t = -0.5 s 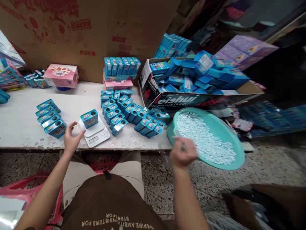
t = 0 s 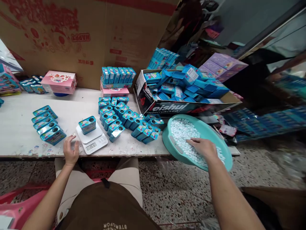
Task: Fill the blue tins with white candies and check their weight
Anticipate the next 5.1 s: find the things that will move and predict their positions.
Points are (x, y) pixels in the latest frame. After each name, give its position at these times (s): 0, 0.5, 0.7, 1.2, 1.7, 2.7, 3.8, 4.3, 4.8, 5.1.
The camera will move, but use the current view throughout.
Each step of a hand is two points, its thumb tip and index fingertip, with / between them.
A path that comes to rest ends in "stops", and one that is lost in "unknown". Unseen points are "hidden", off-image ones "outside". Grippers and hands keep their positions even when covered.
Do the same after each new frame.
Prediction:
left hand: (77, 142)/(76, 137) (78, 143)/(76, 138) (77, 144)/(76, 139) (77, 145)/(77, 141) (78, 146)/(78, 142) (78, 146)/(79, 144) (78, 146)/(79, 144) (78, 146)/(79, 144) (87, 134)/(72, 125) (84, 134)/(79, 128)

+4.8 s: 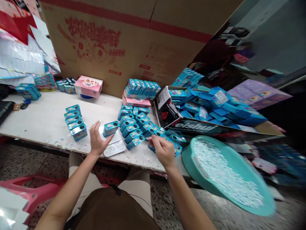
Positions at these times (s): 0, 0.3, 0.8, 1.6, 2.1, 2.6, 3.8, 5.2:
blue candy tin: (111, 128) (107, 130) (83, 133) stops
blue candy tin: (136, 142) (136, 142) (136, 142) (124, 141) (132, 146) (109, 128) (103, 132) (104, 132)
left hand: (111, 135)/(100, 123) (109, 134)/(105, 127) (85, 136)/(79, 127) (138, 145)/(129, 133) (135, 151)/(132, 143) (111, 133)/(107, 127) (106, 137)/(98, 129) (106, 138)/(97, 129)
right hand: (152, 136)/(145, 141) (159, 150)/(154, 153) (164, 150)/(157, 153) (174, 163)/(166, 167) (171, 168)/(163, 171) (160, 165)/(153, 167) (118, 154)/(118, 146) (121, 154)/(121, 145)

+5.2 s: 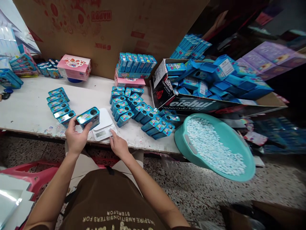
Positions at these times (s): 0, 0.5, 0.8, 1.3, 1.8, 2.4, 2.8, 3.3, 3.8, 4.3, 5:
blue candy tin: (88, 118) (95, 115) stops
handful of white candies: hidden hidden hidden hidden hidden hidden hidden hidden (227, 140) (132, 103) (104, 102)
left hand: (90, 123)/(80, 116) (96, 119)/(90, 114) (99, 116)/(93, 111) (83, 137)/(78, 132) (80, 140)/(79, 138) (81, 137)/(80, 135) (102, 118)/(91, 107) (89, 129)/(83, 121) (86, 130)/(82, 123) (87, 132)/(86, 127) (81, 138)/(80, 134)
right hand: (111, 138)/(111, 130) (121, 138)/(118, 133) (128, 136)/(125, 133) (126, 137)/(124, 134) (126, 137)/(123, 134) (127, 136)/(123, 133) (171, 137)/(168, 132) (194, 133)/(195, 138) (233, 129)/(234, 138) (134, 95)/(135, 99) (107, 90)/(106, 96)

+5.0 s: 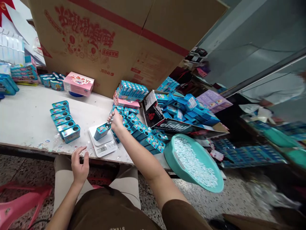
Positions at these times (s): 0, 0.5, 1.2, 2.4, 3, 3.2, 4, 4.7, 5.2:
left hand: (87, 154)/(86, 148) (85, 154)/(84, 148) (87, 154)/(86, 149) (85, 155)/(85, 150) (89, 150)/(89, 145) (86, 150)/(86, 145) (83, 153)/(83, 148) (94, 149)/(84, 137) (90, 149)/(85, 139)
right hand: (115, 108)/(114, 113) (112, 106)/(113, 114) (123, 106)/(123, 116) (105, 125)/(108, 127) (118, 113)/(120, 119) (125, 115)/(124, 120) (116, 135)/(113, 137) (122, 140)/(118, 142) (115, 136)/(113, 137)

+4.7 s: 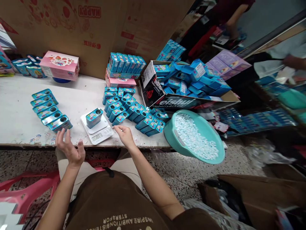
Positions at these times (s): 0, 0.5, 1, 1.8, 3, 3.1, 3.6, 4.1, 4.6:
blue candy tin: (60, 124) (60, 124) (60, 124) (60, 124) (60, 124) (60, 124) (39, 124) (4, 123) (4, 123)
blue candy tin: (94, 118) (94, 118) (94, 118) (92, 116) (70, 134) (70, 134) (49, 134) outside outside
blue candy tin: (52, 118) (52, 118) (52, 118) (52, 118) (52, 118) (52, 118) (35, 118) (9, 115) (5, 116)
blue candy tin: (48, 112) (48, 112) (48, 112) (48, 112) (48, 112) (48, 112) (32, 112) outside outside
blue candy tin: (44, 107) (44, 107) (44, 107) (44, 107) (44, 107) (44, 107) (26, 106) outside outside
blue candy tin: (42, 101) (42, 101) (42, 101) (42, 101) (42, 101) (42, 101) (26, 101) (1, 95) outside
blue candy tin: (44, 95) (44, 95) (44, 95) (44, 95) (44, 95) (44, 95) (26, 95) (6, 90) (1, 91)
left hand: (82, 142)/(69, 130) (79, 141)/(73, 131) (81, 134)/(76, 125) (96, 121)/(89, 108) (68, 134)/(46, 132) (66, 135)/(46, 131) (42, 137)/(25, 133) (9, 130)/outside (17, 125)/outside
right hand: (114, 126)/(111, 129) (108, 123)/(106, 124) (104, 123)/(105, 124) (97, 110)/(97, 109) (52, 94)/(48, 95) (48, 98)/(44, 101) (37, 101)/(34, 99) (23, 98)/(22, 93) (19, 98)/(17, 95)

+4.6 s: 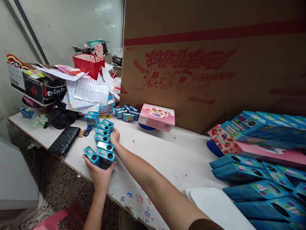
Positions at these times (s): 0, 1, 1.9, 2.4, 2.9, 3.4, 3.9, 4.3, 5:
blue candy tin: (106, 157) (86, 148) (79, 144) (79, 150) (81, 151) stops
blue candy tin: (91, 155) (76, 154) hidden hidden hidden (74, 151) stops
blue candy tin: (105, 147) (99, 149) (93, 148) (92, 147) (86, 144) (87, 145) stops
blue candy tin: (101, 139) (98, 141) (95, 140) (95, 140) (95, 140) (96, 141) (98, 139) stops
blue candy tin: (108, 124) (105, 126) (104, 126) (104, 126) (104, 126) (104, 126) (104, 126) (104, 126) (106, 130)
left hand: (114, 162)/(83, 157) (107, 156)/(80, 152) (87, 153)/(79, 142) (85, 150)/(79, 137) (86, 152)/(79, 137) (100, 141)/(90, 133) (104, 136)/(91, 123) (106, 133)/(95, 122) (111, 131)/(106, 123)

